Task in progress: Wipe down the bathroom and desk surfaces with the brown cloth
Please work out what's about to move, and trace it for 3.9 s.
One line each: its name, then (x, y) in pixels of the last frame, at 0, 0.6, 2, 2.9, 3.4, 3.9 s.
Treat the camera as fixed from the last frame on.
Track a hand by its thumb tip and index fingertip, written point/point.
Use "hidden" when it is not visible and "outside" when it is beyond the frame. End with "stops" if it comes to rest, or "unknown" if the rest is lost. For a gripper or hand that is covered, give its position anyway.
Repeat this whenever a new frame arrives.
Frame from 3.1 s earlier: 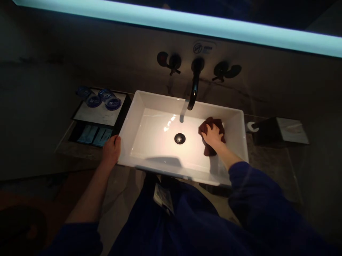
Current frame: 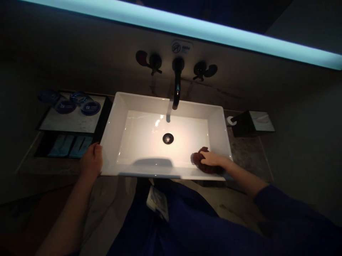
brown cloth: (206, 161) (194, 131) (201, 121) (131, 144) (206, 157) (212, 157)
right hand: (202, 162)/(200, 160) (209, 118)/(209, 113) (199, 123)/(198, 119) (133, 153)/(125, 145) (206, 154)/(200, 153) (211, 164)/(210, 164)

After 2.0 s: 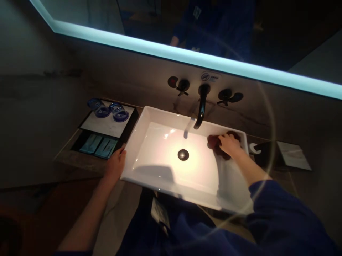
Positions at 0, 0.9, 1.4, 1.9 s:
brown cloth: (222, 144) (150, 153) (226, 184) (232, 186)
right hand: (219, 145)/(219, 140) (150, 163)/(144, 153) (225, 181)/(219, 179) (231, 194)/(229, 193)

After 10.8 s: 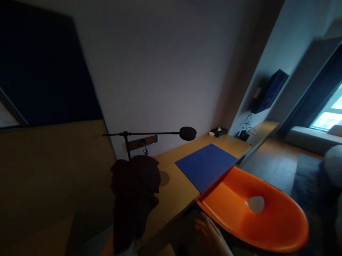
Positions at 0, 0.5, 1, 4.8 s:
brown cloth: hidden (188, 125) (186, 133) (154, 197)
right hand: (208, 218)/(201, 213) (203, 132)/(195, 132) (198, 131)/(194, 128) (192, 130)/(187, 127)

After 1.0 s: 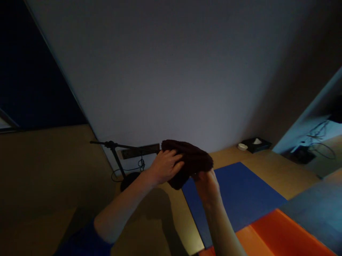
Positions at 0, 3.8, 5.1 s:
brown cloth: (185, 160) (139, 227) outside
left hand: (181, 161)/(180, 156) (148, 240)/(151, 223) outside
right hand: (205, 163)/(204, 151) (195, 158)/(190, 148) outside

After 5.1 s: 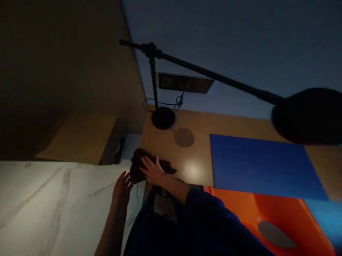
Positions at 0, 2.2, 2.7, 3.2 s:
brown cloth: (147, 166) (233, 156) (308, 163) (235, 170)
left hand: (126, 177)/(126, 172) (212, 156)/(203, 144) (208, 159)/(201, 147) (204, 166)/(199, 153)
right hand: (147, 177)/(142, 167) (230, 162)/(227, 154) (292, 163)/(300, 161) (227, 178)/(229, 169)

